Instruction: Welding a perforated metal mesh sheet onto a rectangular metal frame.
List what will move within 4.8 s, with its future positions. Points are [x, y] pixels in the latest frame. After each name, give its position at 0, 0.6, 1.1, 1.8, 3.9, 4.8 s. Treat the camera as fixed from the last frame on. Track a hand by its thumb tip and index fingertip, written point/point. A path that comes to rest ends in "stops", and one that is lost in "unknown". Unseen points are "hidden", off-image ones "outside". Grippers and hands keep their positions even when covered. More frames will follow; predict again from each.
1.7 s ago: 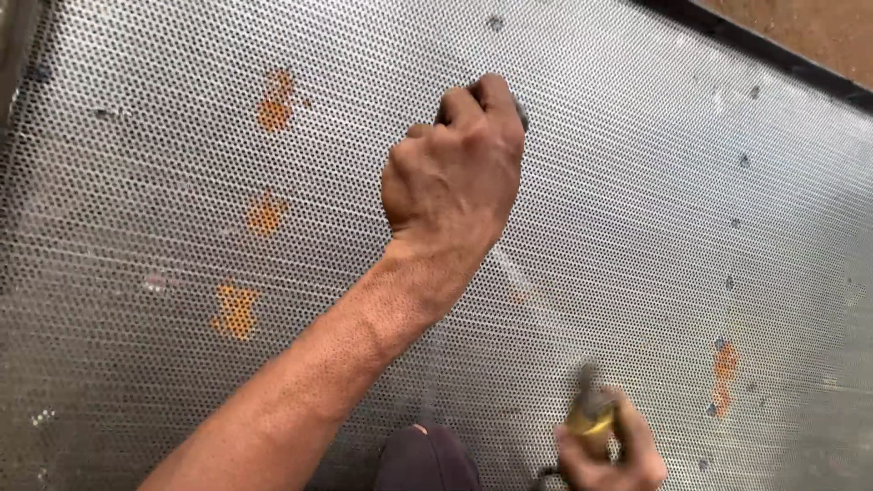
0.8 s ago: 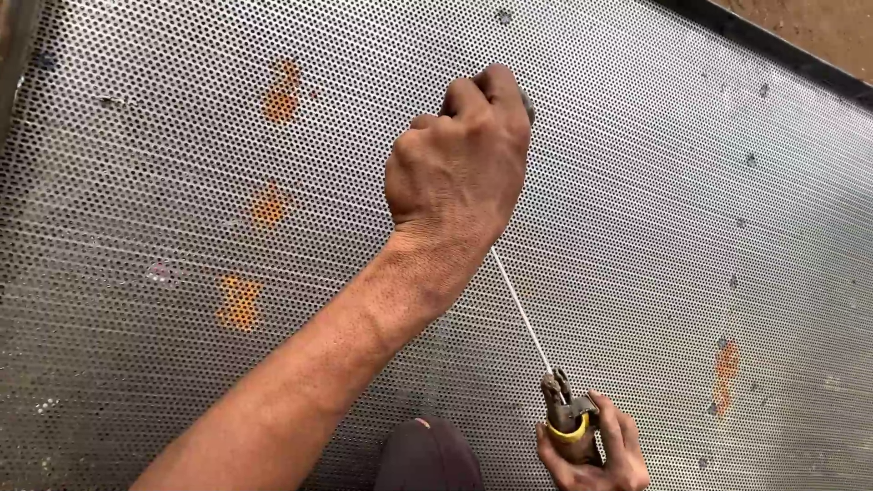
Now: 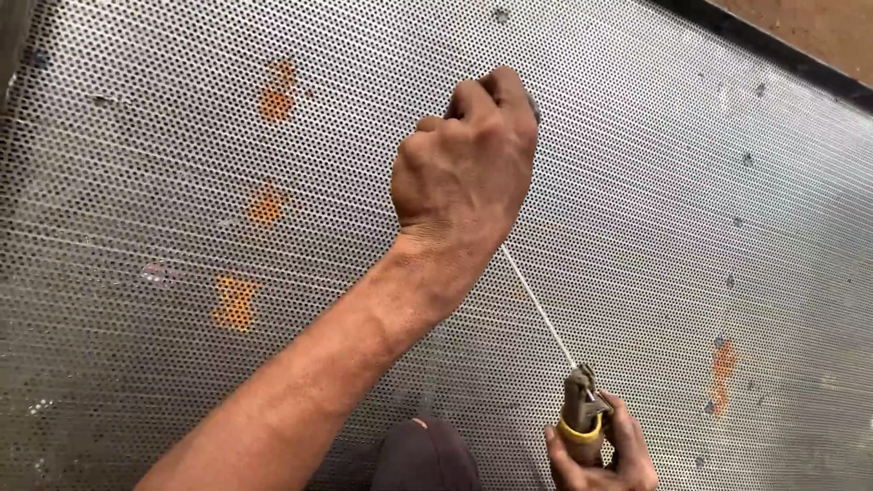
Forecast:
yellow-collared electrode holder with welding rod: [581, 423] [577, 429] [574, 423] [570, 428] [618, 480] outside
small dark metal block: [527, 109] [521, 114] [527, 114] [522, 114] [450, 217] [440, 252]
left hand: [492, 91]/[472, 101] [490, 96]/[467, 102] [488, 98]/[470, 106] [492, 100]/[469, 104] [444, 233]/[419, 211] [440, 265]/[411, 240]
right hand: [554, 428]/[586, 399] [547, 432]/[588, 398] [545, 428]/[593, 394] [539, 433]/[580, 398] outside/[642, 448] outside/[640, 446]

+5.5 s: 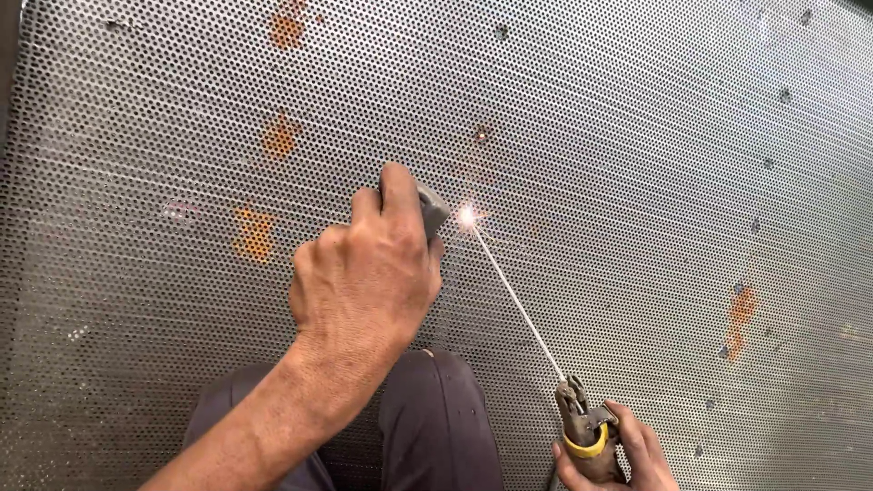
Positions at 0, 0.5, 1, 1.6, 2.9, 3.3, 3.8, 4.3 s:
small dark metal block: [427, 210] [440, 215] [447, 219] [445, 226] [446, 228] [451, 231] [451, 238] [455, 239]
left hand: [426, 223]/[393, 196] [437, 210]/[404, 198] [439, 226]/[410, 208] [441, 233]/[411, 211] [436, 227]/[408, 208] [437, 238]/[412, 211] [436, 236]/[413, 220] [437, 238]/[415, 220]
right hand: [559, 451]/[615, 399] [558, 451]/[618, 401] [553, 454]/[608, 405] [551, 452]/[603, 403] [548, 441]/[603, 394] stops

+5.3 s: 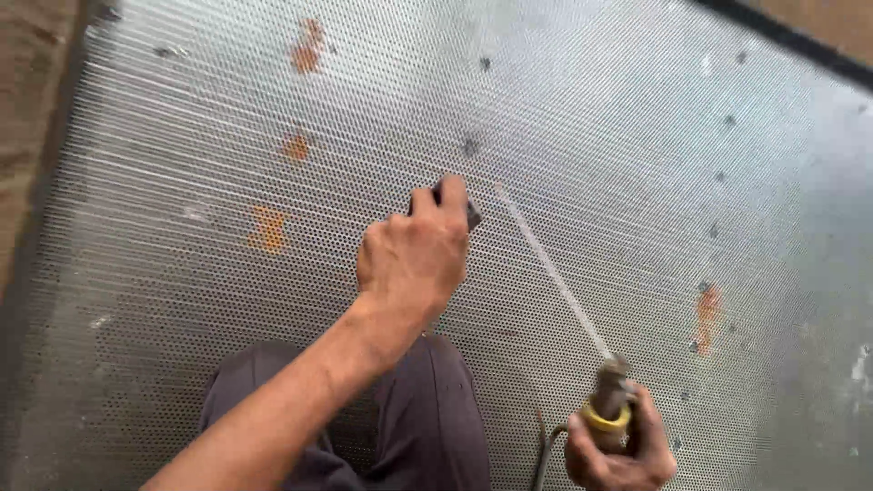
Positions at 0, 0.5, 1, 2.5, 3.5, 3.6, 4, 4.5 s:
yellow-collared electrode holder with welding rod: [607, 409] hidden hidden [517, 400] [514, 402] [516, 400] [514, 377] [511, 378]
small dark metal block: [464, 210] [426, 152] [446, 163] [453, 144] [482, 143] [484, 139] [472, 137] [475, 126]
left hand: [445, 213]/[435, 193] [416, 185]/[404, 132] [418, 185]/[415, 155] [423, 162]/[422, 125] [453, 168]/[449, 124] [453, 167]/[451, 119] [441, 165]/[436, 127] [448, 154]/[440, 107]

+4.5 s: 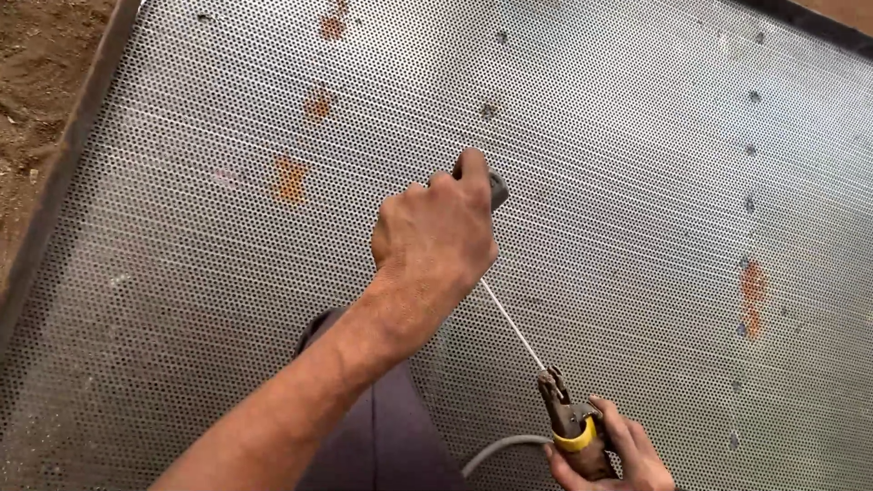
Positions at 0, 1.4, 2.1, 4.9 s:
yellow-collared electrode holder with welding rod: [572, 426] [573, 441] [572, 435] [760, 442]
small dark metal block: [491, 187] [499, 205] [494, 207] [516, 216]
left hand: [473, 213]/[460, 179] [480, 235]/[469, 196] [477, 234]/[464, 197] [482, 234]/[483, 199]
right hand: [553, 443]/[598, 391] [553, 456]/[589, 416] [556, 450]/[545, 447] [817, 487]/[826, 440]

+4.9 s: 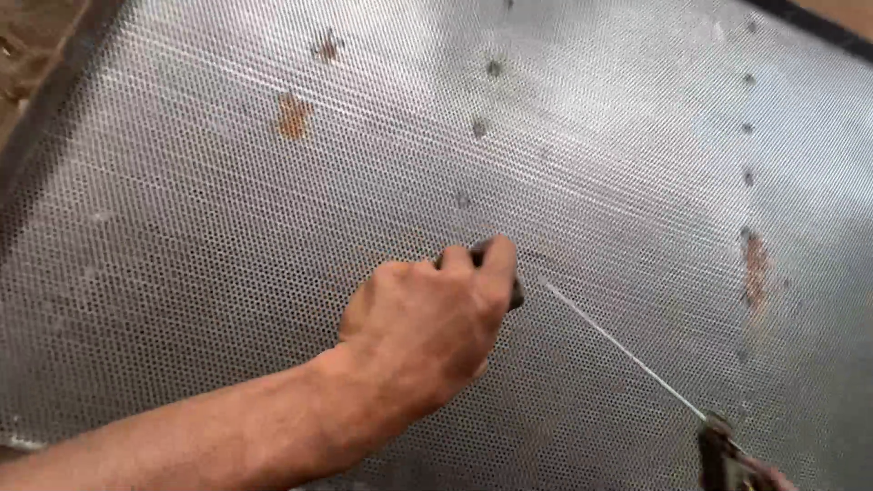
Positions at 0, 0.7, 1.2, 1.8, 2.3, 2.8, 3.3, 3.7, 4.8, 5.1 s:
yellow-collared electrode holder with welding rod: [726, 461] [655, 468] [641, 448] [635, 415] [624, 408] [626, 436] [639, 435] [634, 440] [630, 442] [638, 444]
small dark metal block: [507, 282] [514, 264] [517, 256] [526, 253] [513, 239] [515, 244] [521, 241] [518, 245] stops
left hand: [477, 298]/[478, 265] [492, 268]/[481, 243] [484, 251]/[474, 233] [487, 254]/[485, 235] [474, 273]/[470, 234] [489, 269]/[474, 232] [491, 267]/[478, 228] [484, 261]/[477, 235] [493, 256]/[478, 232] [495, 258]/[474, 231]
right hand: outside/[784, 460] [680, 473]/[667, 426] [618, 469]/[655, 400] [620, 449]/[632, 398] [615, 464]/[614, 391] [610, 462]/[639, 387] [612, 459]/[648, 389] [612, 463]/[644, 394] [608, 468]/[639, 400] [614, 471]/[650, 400]

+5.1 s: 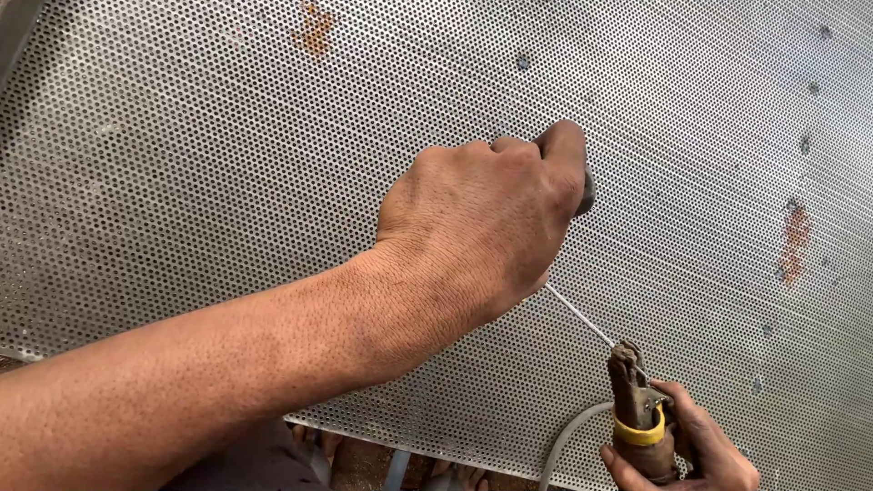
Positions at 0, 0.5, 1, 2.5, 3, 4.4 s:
yellow-collared electrode holder with welding rod: [638, 416] [632, 414] [672, 432] [635, 455] [631, 456] [616, 448]
small dark metal block: [585, 191] [587, 191] [594, 189] [517, 197] [519, 193] [523, 183]
left hand: [559, 203]/[536, 165] [544, 205]/[536, 160] [539, 209]/[540, 168] [506, 262]/[521, 200] [512, 254]/[509, 201] [510, 256]/[516, 196]
right hand: [608, 437]/[660, 376] [606, 436]/[653, 375] [634, 448]/[684, 389] [620, 458]/[659, 398] [613, 465]/[651, 402] [595, 460]/[635, 396]

